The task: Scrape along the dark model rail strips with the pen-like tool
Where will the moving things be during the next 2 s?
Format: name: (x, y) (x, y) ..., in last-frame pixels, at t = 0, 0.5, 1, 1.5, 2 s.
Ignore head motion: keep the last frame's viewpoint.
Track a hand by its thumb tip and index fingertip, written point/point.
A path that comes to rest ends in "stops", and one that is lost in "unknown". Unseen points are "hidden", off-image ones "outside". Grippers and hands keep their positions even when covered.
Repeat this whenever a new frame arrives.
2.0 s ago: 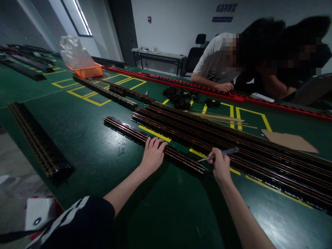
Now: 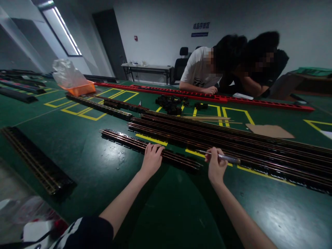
pen-like scraping tool: (220, 156) (180, 170) (194, 167) (198, 167) (200, 166)
short black rail strip with copper rails: (149, 149) (151, 151) (155, 153) (163, 153) (172, 155)
left hand: (158, 154)/(164, 148) (165, 159)/(170, 153) (168, 161)/(174, 152) (171, 156)/(173, 149) (182, 158)/(183, 150)
right hand: (213, 148)/(207, 152) (174, 168)/(174, 165) (186, 164)/(189, 164) (190, 166)/(195, 163) (191, 165)/(198, 159)

